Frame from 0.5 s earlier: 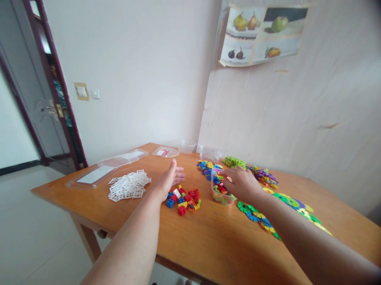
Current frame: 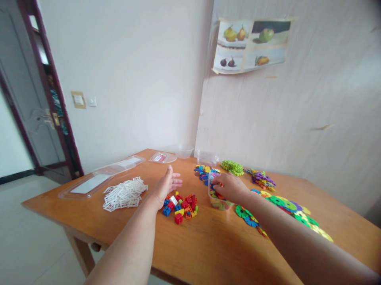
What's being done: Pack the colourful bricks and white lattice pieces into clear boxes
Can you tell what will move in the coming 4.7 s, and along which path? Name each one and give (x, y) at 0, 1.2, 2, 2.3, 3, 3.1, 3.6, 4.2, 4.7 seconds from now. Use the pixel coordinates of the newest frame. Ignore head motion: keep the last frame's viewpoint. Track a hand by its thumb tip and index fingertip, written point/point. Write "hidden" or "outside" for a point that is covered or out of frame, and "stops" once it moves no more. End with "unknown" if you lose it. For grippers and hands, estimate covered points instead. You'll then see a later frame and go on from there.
red square brick: (179, 219) (179, 219) (182, 217) (219, 185) hidden hidden hidden hidden hidden
long yellow brick: (179, 211) (179, 211) (179, 211) (179, 211) (178, 216) (177, 216) (199, 191) hidden hidden
right hand: (217, 186)/(213, 186) (205, 189)/(204, 191) (184, 220)/(183, 218) (215, 186)/(214, 184) (182, 219)/(184, 220) (182, 218)/(184, 220) (203, 195)/(203, 195) (209, 196)/(206, 197) (191, 213)/(191, 215)

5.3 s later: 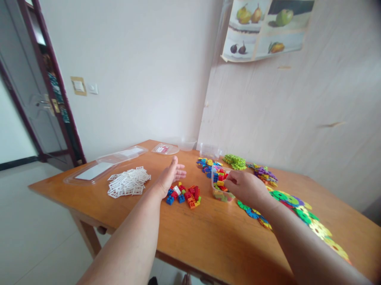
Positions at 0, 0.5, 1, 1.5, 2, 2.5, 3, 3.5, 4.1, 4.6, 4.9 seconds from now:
orange brick: (192, 204) (192, 204) (194, 208) (224, 178) hidden hidden hidden hidden hidden hidden hidden
lime green brick: hidden hidden hidden (199, 199) (199, 199) (199, 199) (199, 199) (199, 199) (202, 204) (213, 187) hidden
right hand: (229, 181)/(232, 188) (205, 200)/(202, 204) (197, 210)/(198, 211) (224, 184)/(226, 184) (214, 191)/(214, 196) (205, 208)/(201, 212) (223, 184)/(221, 187) (215, 193)/(213, 198) (210, 202)/(207, 203) (217, 189)/(216, 190) (233, 181)/(229, 180)

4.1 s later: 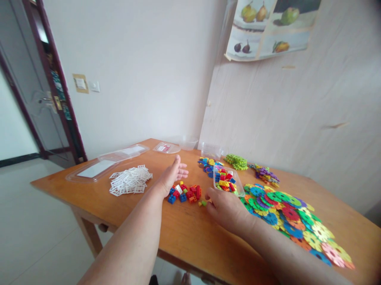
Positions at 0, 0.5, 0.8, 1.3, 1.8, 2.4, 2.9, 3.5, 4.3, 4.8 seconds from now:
lime green brick: (204, 203) (215, 186) hidden hidden hidden hidden hidden hidden hidden hidden
small yellow brick: (200, 203) (200, 203) (200, 203) (199, 204) (224, 180) hidden hidden hidden hidden hidden
long red brick: (199, 191) (199, 191) (199, 191) (199, 191) (199, 191) (198, 191) (200, 189) (227, 181) hidden hidden
right hand: (212, 201)/(209, 202) (219, 188)/(218, 189) (235, 180)/(231, 179) (202, 204)/(206, 209) (227, 181)/(226, 182) (201, 198)/(198, 199) (205, 191)/(201, 189) (224, 180)/(218, 178) (209, 203)/(208, 206) (209, 200)/(213, 205)

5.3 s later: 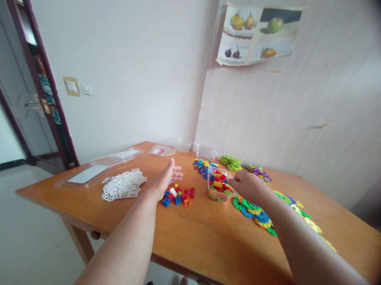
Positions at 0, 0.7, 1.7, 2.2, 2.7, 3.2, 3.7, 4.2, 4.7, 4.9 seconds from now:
orange square brick: (187, 202) (187, 202) (226, 182) hidden hidden hidden hidden hidden hidden hidden
narrow orange brick: hidden hidden (191, 199) (191, 199) (191, 200) (223, 177) hidden hidden hidden hidden
left hand: (173, 160)/(183, 170) (173, 159)/(183, 170) (173, 160)/(183, 169) (173, 160)/(183, 169) (174, 160)/(183, 169) (173, 160)/(183, 169) (177, 161)/(185, 171) (178, 161)/(188, 171) stops
right hand: (231, 180)/(238, 189) (187, 205)/(192, 202) (229, 186)/(230, 188) (209, 193)/(207, 198) (195, 203)/(199, 205) (225, 178)/(228, 182) (198, 199)/(197, 201) (195, 199)/(196, 200) (200, 205)/(198, 205) (205, 194)/(202, 195)

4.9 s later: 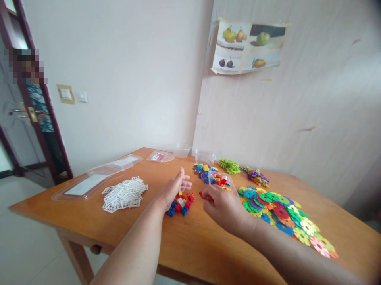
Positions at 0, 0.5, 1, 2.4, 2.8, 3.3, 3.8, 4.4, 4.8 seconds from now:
flat red brick: (201, 194) (214, 171) (215, 175) (213, 173) (215, 175) hidden hidden hidden hidden
right hand: (208, 200)/(205, 200) (215, 172)/(216, 176) (212, 180)/(213, 179) (214, 179)/(215, 179) (211, 179)/(213, 178) (215, 174)/(216, 177) (217, 171)/(218, 175) (213, 175)/(212, 177) (214, 177)/(212, 179)

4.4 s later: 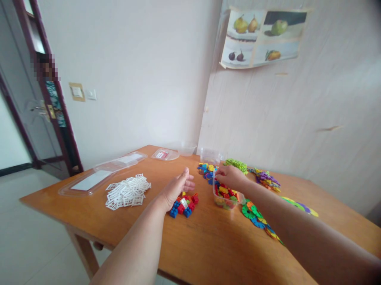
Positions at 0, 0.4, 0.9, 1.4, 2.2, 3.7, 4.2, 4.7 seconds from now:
small red brick: (195, 199) (195, 199) (195, 199) (195, 199) (195, 199) (193, 198) (200, 205) (223, 174)

